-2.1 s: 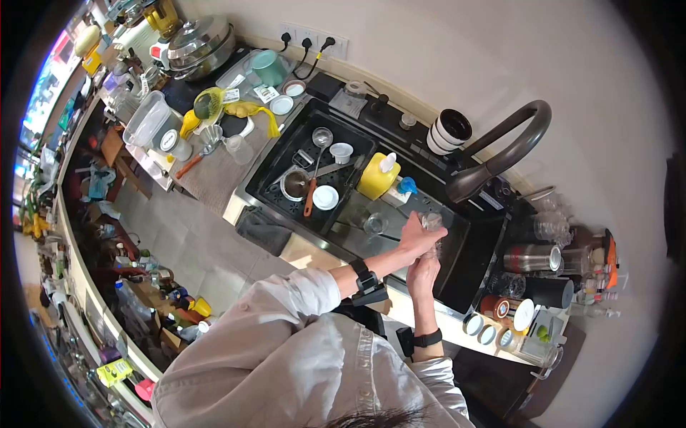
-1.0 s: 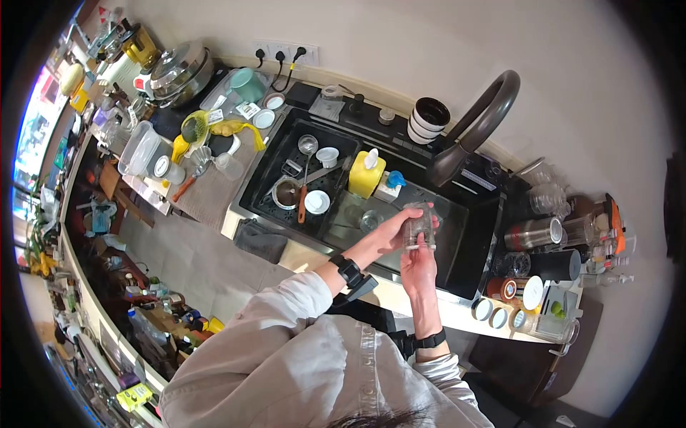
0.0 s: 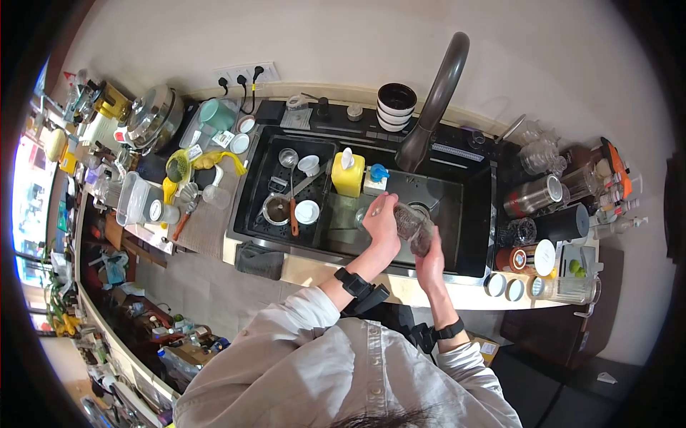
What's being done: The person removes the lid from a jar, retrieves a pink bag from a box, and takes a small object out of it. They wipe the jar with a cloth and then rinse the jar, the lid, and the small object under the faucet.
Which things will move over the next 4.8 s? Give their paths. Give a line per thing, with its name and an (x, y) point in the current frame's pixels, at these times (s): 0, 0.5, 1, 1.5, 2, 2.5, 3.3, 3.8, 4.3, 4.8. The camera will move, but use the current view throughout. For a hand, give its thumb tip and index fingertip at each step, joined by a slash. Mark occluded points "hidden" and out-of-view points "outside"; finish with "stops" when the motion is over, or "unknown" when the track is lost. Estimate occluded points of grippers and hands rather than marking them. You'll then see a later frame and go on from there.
clear glass jar: (404, 219) (407, 216) (406, 222) (405, 224) (405, 220) (412, 219) (395, 212) (388, 208) stops
clear glass jar: (361, 218) (361, 218) (361, 218) (361, 218) (361, 218) (361, 218) (361, 218) (367, 218) (405, 229) (410, 235)
pinkish-gray scrubbing cloth: (419, 233) (426, 222) (417, 217) (413, 217) (414, 213) (460, 213) (447, 232) (432, 227) (434, 234) (437, 229)
left hand: (395, 196)/(389, 192) (418, 226)/(415, 204) (407, 242)/(399, 218) (410, 239)/(399, 216) (407, 236)/(400, 213) (409, 237)/(412, 211) (391, 221)/(392, 198) (370, 233)/(367, 210) (407, 212)/(412, 218) (422, 235)/(418, 233)
right hand: (435, 229)/(421, 220) (439, 209)/(425, 213) (418, 203)/(417, 223) (411, 202)/(413, 215) (412, 201)/(414, 214) (478, 205)/(470, 213) (463, 223)/(457, 235) (448, 216)/(444, 227) (451, 227)/(444, 234) (448, 230)/(444, 231)

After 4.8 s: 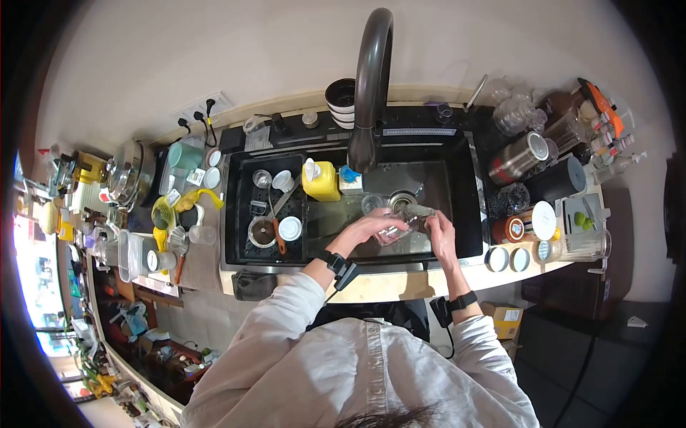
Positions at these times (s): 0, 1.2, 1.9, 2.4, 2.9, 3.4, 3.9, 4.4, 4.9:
clear glass jar: (392, 230) (394, 215) (401, 219) (397, 223) stops
pinkish-gray scrubbing cloth: (420, 217) (400, 228) (401, 230) (405, 233) (396, 228) (405, 231) (415, 233) (416, 210) (406, 206)
left hand: (404, 228)/(402, 226) (396, 197)/(395, 199) (404, 193)/(398, 190) (395, 200)/(395, 195) (395, 201)/(396, 192) (395, 200)/(397, 197) (379, 192)/(377, 191) (402, 223)/(394, 205) (393, 236)/(383, 211)
right hand: (431, 217)/(428, 217) (413, 212)/(391, 217) (388, 238)/(385, 227) (390, 244)/(388, 225) (382, 246)/(383, 233) (392, 243)/(389, 226) (437, 218)/(408, 222) (418, 193)/(408, 204) (398, 196)/(401, 211)

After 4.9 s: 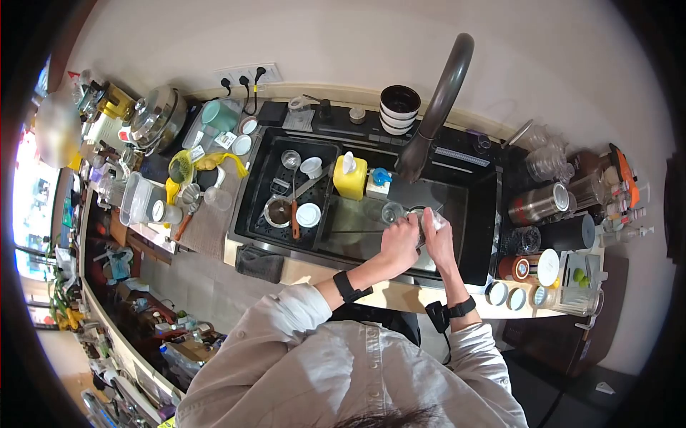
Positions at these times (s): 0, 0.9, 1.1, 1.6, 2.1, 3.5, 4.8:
clear glass jar: (417, 231) (405, 236) (415, 229) (412, 229) (406, 235) (359, 212) (364, 218)
pinkish-gray scrubbing cloth: (432, 221) (427, 219) (426, 217) (425, 216) (425, 217) (457, 268) (462, 275)
left hand: (412, 247)/(409, 220) (417, 245)/(411, 232) (413, 243)/(405, 216) (413, 246)/(404, 216) (419, 242)/(415, 237) (368, 228)/(366, 204) (375, 223)/(363, 209)
right hand: (428, 210)/(425, 225) (421, 208)/(416, 222) (419, 204)/(418, 221) (415, 208)/(415, 222) (422, 206)/(417, 220) (482, 260)/(468, 272) (475, 276)/(471, 276)

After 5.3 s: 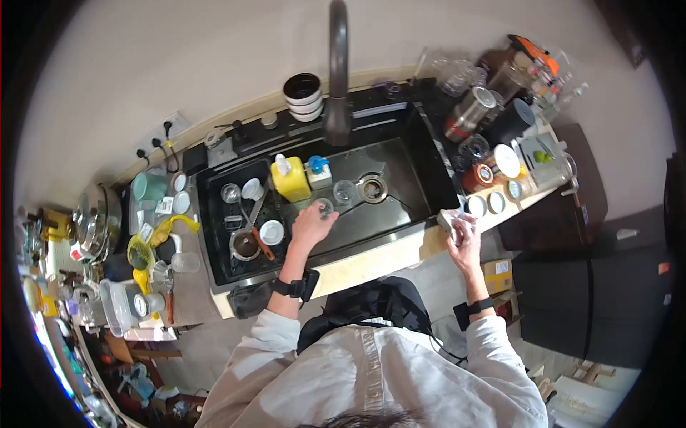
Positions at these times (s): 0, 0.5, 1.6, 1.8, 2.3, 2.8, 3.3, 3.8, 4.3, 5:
pinkish-gray scrubbing cloth: (450, 223) (449, 225) (450, 232) (450, 232) (450, 232) (450, 232) (449, 220) (420, 197) (418, 200) (465, 197)
metal jar lid with white lining: (476, 207) (476, 207) (476, 207) (476, 207) (475, 205) (436, 212) (412, 207) (408, 206) (407, 200) (395, 203)
left hand: (337, 215)/(323, 208) (347, 223)/(331, 214) (401, 223)/(387, 218) (358, 227)/(345, 222) (323, 225)/(313, 221) (434, 195)/(431, 201) (398, 187)/(423, 202) (399, 183)/(413, 192) (397, 184)/(404, 189) (385, 185)/(403, 191)
right hand: (449, 239)/(456, 224) (451, 247)/(459, 233) (489, 256)/(491, 251) (482, 239)/(484, 233) (476, 220)/(480, 214) (435, 224)/(436, 219) (447, 232)/(454, 214) (425, 212)/(423, 203) (420, 215)/(418, 207) (469, 204)/(465, 198)

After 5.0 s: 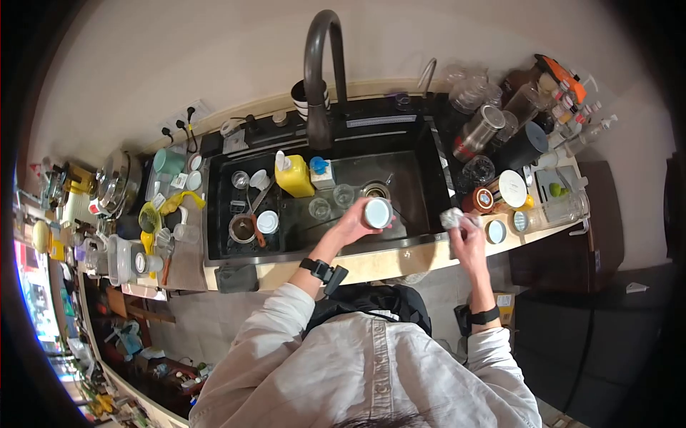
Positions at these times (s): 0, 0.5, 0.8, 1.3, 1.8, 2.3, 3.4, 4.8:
pinkish-gray scrubbing cloth: (454, 219) (482, 239) (480, 239) (430, 227) (390, 211) (391, 199) (394, 230) (509, 227)
metal jar lid with white lining: (376, 213) (350, 224) (348, 228) (340, 222) stops
metal jar lid with white lining: (495, 231) (496, 231) (493, 233) (422, 224) (379, 213) (378, 202) (374, 209) hidden
left hand: (371, 195)/(391, 203) (345, 219)/(347, 212) (340, 225)/(347, 216) (392, 196)/(400, 206) (374, 190)/(396, 202) (367, 186)/(385, 193) (366, 191)/(387, 201) (367, 204)/(359, 201)
right hand: (454, 227)/(452, 220) (481, 246)/(486, 235) (479, 245)/(486, 231) (433, 235)/(429, 226) (392, 230)/(385, 220) (394, 214)/(389, 206) (391, 222)/(384, 216) (506, 229)/(511, 223)

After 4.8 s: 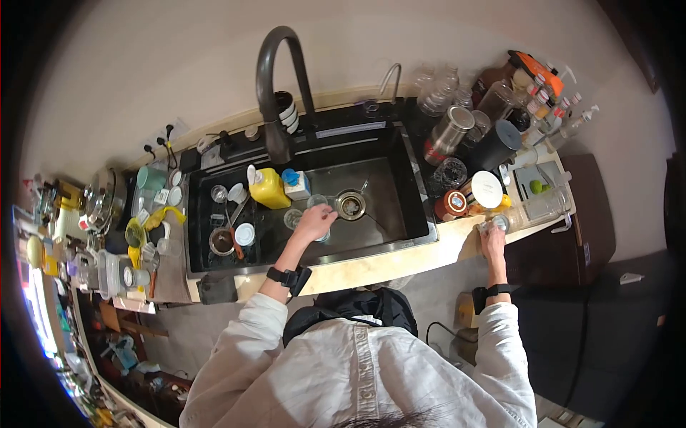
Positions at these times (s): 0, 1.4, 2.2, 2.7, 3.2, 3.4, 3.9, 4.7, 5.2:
pinkish-gray scrubbing cloth: (488, 228) (337, 220) (332, 228) (341, 240) (350, 218) (334, 217) (345, 210) (335, 110) (334, 113)
metal jar lid with pale lining: (499, 223) (321, 213) (322, 222) (322, 222) (327, 217) (320, 215) (304, 212) (296, 234) (301, 231)
left hand: (336, 214)/(329, 210) (313, 205)/(329, 206) (313, 205)/(334, 209) (315, 206)/(332, 207) (320, 205)/(333, 205) (316, 203)/(329, 197) (291, 200)/(310, 188) (293, 217)/(302, 222) (292, 211)/(299, 215)
right hand: (483, 231)/(489, 225) (343, 237)/(336, 228) (338, 241)/(332, 233) (341, 233)/(335, 230) (353, 215)/(356, 202) (330, 227)/(332, 213) (348, 222)/(345, 206) (335, 114)/(329, 110) (299, 160)/(291, 146)

